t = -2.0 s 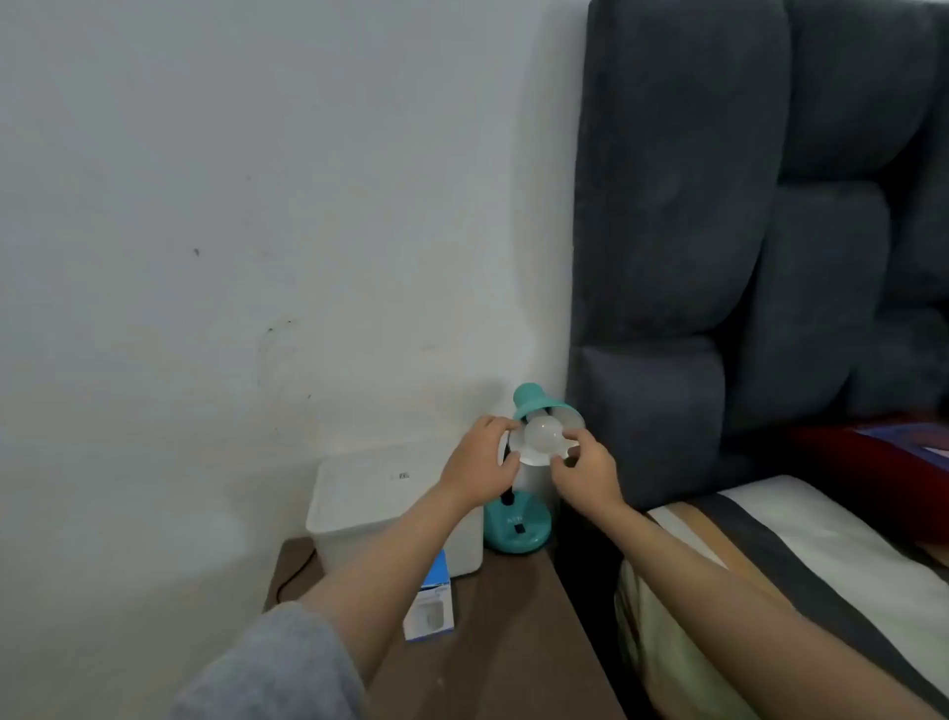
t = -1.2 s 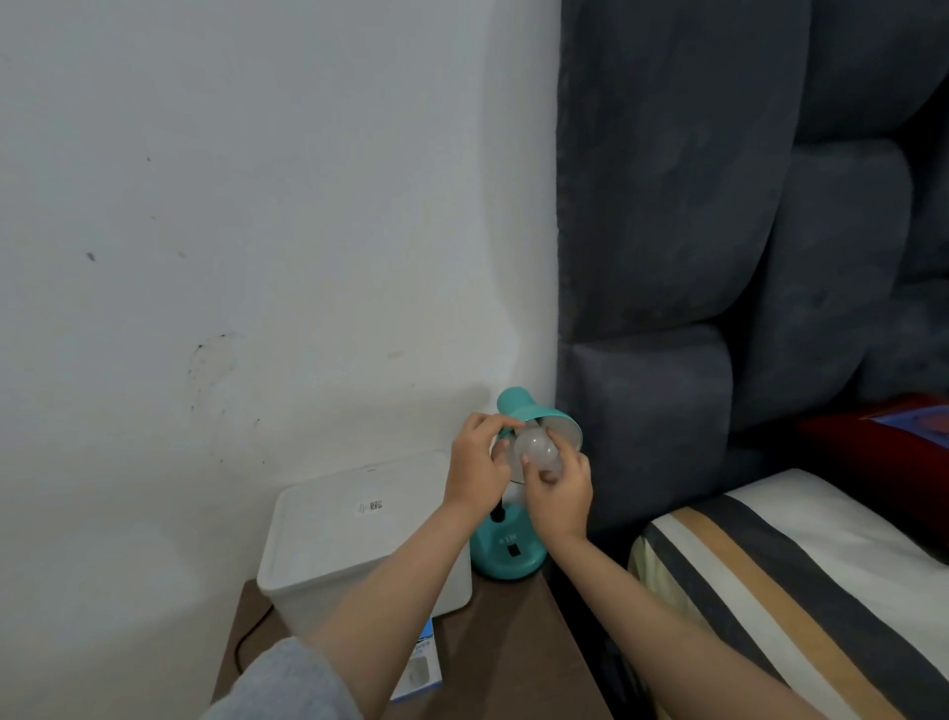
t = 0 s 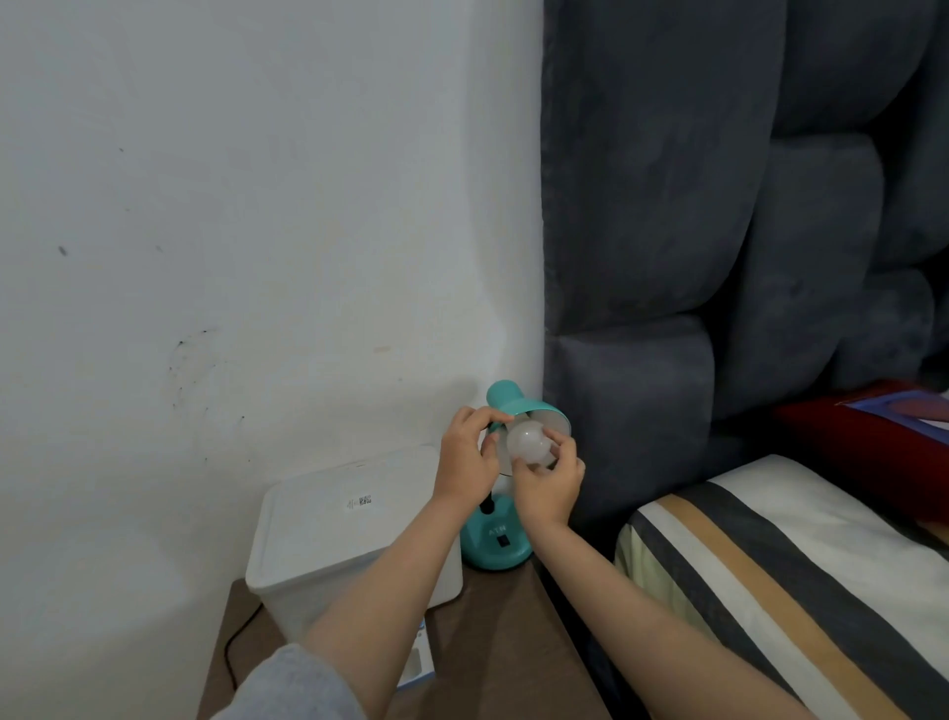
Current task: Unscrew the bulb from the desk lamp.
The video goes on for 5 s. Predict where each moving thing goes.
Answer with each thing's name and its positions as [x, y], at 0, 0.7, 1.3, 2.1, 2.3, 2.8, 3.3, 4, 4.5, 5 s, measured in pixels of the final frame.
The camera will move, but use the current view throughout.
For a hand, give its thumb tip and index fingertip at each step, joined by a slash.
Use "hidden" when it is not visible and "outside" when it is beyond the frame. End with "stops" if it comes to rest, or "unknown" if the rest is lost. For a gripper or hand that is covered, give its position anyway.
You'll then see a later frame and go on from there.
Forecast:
white light bulb: [526, 439] [530, 444] [529, 444] [533, 447] [531, 445] [533, 448] [535, 449] [529, 455] [464, 660] [410, 689]
blue and white bulb packaging box: [420, 656] [420, 656] [420, 656] [420, 656] [420, 656] [420, 656] [420, 656] [420, 656] [420, 656] [394, 640]
left hand: [493, 435]/[513, 419] [496, 435]/[514, 421] [490, 439]/[511, 421] [494, 438]/[513, 423] [493, 438]/[512, 422] [493, 439]/[511, 422] [492, 440]/[510, 424] [482, 441]/[502, 417] [422, 582]/[422, 555] [385, 625]/[390, 611]
right hand: [514, 455]/[539, 430] [518, 444]/[556, 437] [516, 445]/[545, 427] [514, 440]/[555, 434] [513, 461]/[538, 429] [511, 454]/[551, 428] [515, 448]/[550, 430] [516, 468]/[547, 455] [473, 613]/[504, 608] [441, 636]/[471, 639]

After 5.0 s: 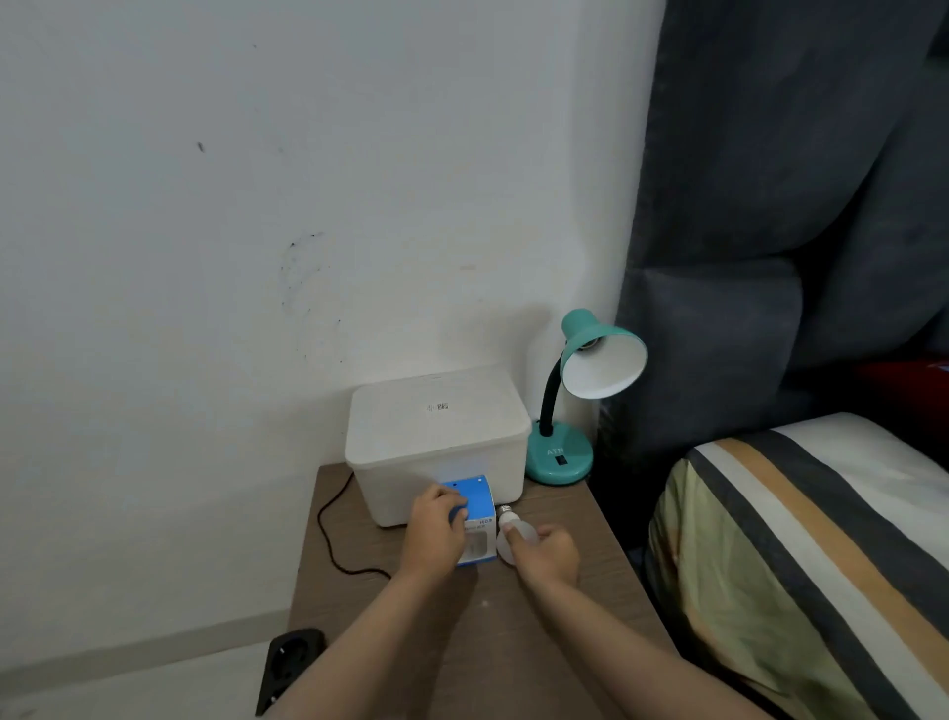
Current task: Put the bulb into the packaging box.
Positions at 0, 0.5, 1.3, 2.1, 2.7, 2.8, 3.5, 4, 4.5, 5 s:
white light bulb: hidden hidden hidden [454, 514] [454, 514] [454, 514] [450, 512] [448, 505] [503, 491] [491, 475]
blue and white bulb packaging box: [473, 518] [471, 518] [463, 522] [461, 528] stops
left hand: [461, 509]/[465, 499] [464, 515]/[447, 488] [461, 525]/[446, 505] [457, 529]/[438, 486] [454, 538]/[434, 493] [455, 537]/[439, 491] [454, 529]/[429, 466] [451, 532]/[432, 468] [450, 530]/[432, 467] [450, 533]/[439, 480]
right hand: [508, 525]/[533, 532] [507, 511]/[526, 495] [478, 526]/[484, 501] [480, 528]/[477, 476] [475, 532]/[472, 472] [475, 531]/[471, 470] [452, 512]/[455, 483] [443, 522]/[454, 492] [499, 462]/[499, 463] [467, 458]/[462, 450]

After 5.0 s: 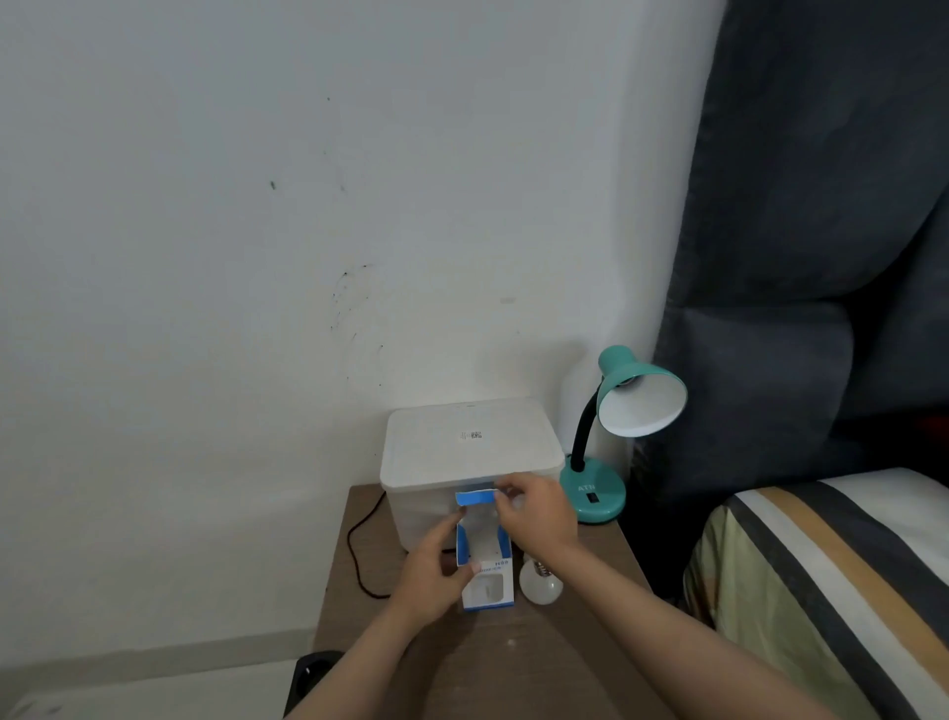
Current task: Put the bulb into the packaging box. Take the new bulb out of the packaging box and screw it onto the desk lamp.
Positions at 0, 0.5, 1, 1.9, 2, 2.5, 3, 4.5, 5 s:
white light bulb: [523, 508] [526, 568] [536, 593] [685, 424] [674, 415] [650, 401] stops
blue and white bulb packaging box: [485, 558] [482, 558] [486, 557] [512, 576] stops
left hand: [480, 564]/[470, 509] [476, 566]/[463, 523] [479, 564]/[474, 545] [611, 423]/[608, 388] [611, 411]/[612, 379] [608, 394]/[635, 370] [608, 395]/[633, 373] stops
right hand: [499, 488]/[495, 480] [500, 537]/[496, 532] [512, 522]/[512, 547] [660, 430]/[689, 413] [648, 432]/[679, 402] [631, 417]/[652, 385] [626, 420]/[645, 389] [624, 416]/[660, 395] [627, 418]/[654, 395]

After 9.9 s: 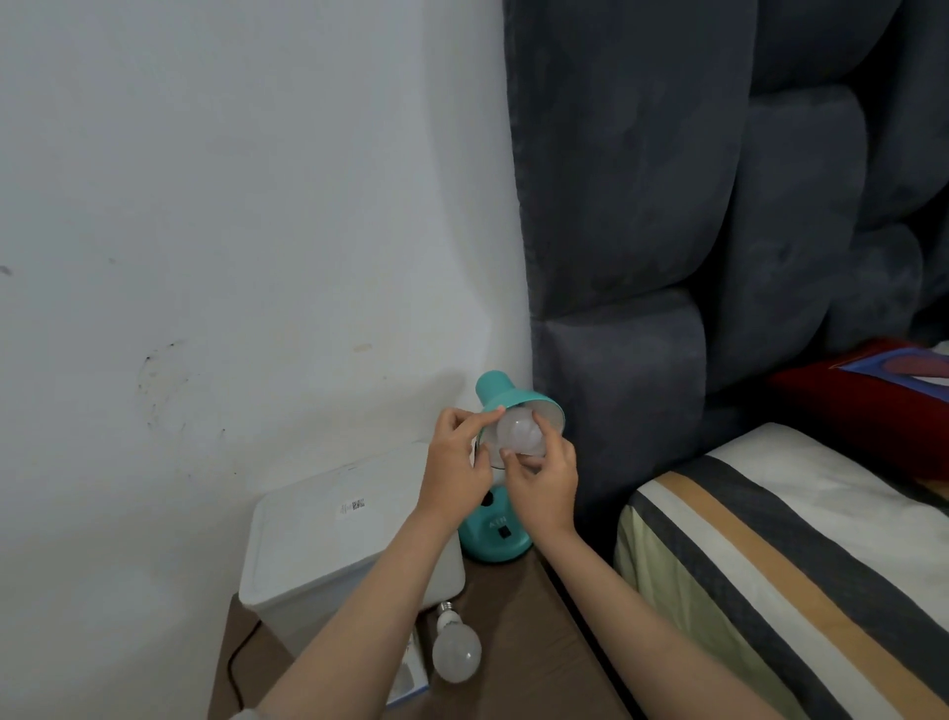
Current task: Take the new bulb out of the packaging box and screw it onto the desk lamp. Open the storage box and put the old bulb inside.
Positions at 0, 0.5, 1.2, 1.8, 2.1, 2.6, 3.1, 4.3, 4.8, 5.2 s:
white light bulb: [455, 647] [455, 647] [455, 647] [455, 647] [455, 647] [455, 647] [455, 647] [400, 521] [366, 490] [372, 493]
white storage box lid: [346, 514] [346, 514] [356, 511] [356, 497] [415, 644] outside outside stops
left hand: [484, 442]/[503, 406] [387, 539]/[361, 497] [324, 578]/[270, 544] [309, 595]/[226, 538] outside outside outside [321, 565]/[241, 568] [320, 565]/[240, 565] [319, 566]/[249, 567]
right hand: [506, 450]/[531, 414] [431, 521]/[443, 494] [376, 553]/[418, 477] [368, 568]/[419, 468] outside/[485, 622] outside outside [396, 544]/[401, 502] [378, 501]/[372, 467] [373, 517]/[374, 479]

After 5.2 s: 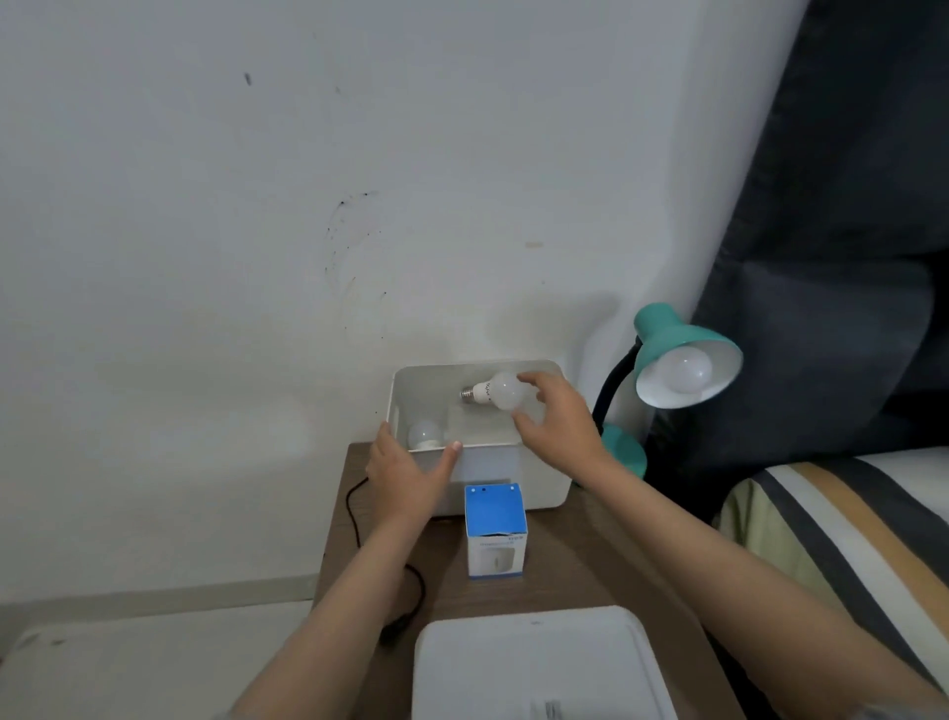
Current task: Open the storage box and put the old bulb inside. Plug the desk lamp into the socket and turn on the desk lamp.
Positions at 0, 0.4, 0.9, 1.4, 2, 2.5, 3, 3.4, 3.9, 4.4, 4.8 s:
white storage box lid: [540, 677] [540, 677] [531, 697] [515, 524] [480, 405] stops
black power plug with cord: [396, 628] [396, 628] [396, 628] [396, 628] [396, 628] [396, 628] [396, 628] [396, 628] [396, 628] [391, 635] [357, 635]
left hand: [458, 441]/[390, 423] [471, 575]/[428, 541] outside/[439, 707] [443, 559]/[416, 530] [427, 410]/[400, 399] [433, 404]/[410, 389] [429, 412]/[409, 393] [427, 414]/[390, 386] [369, 620]/[325, 568] outside/[305, 673] outside/[296, 671]
right hand: [515, 412]/[520, 377] [605, 654]/[612, 601] outside/[641, 681] [610, 569]/[623, 524] [528, 416]/[547, 402] [522, 412]/[539, 389] [519, 417]/[537, 385] [518, 420]/[538, 399] [415, 577]/[414, 558] [411, 626]/[400, 623] [378, 618]/[370, 606]

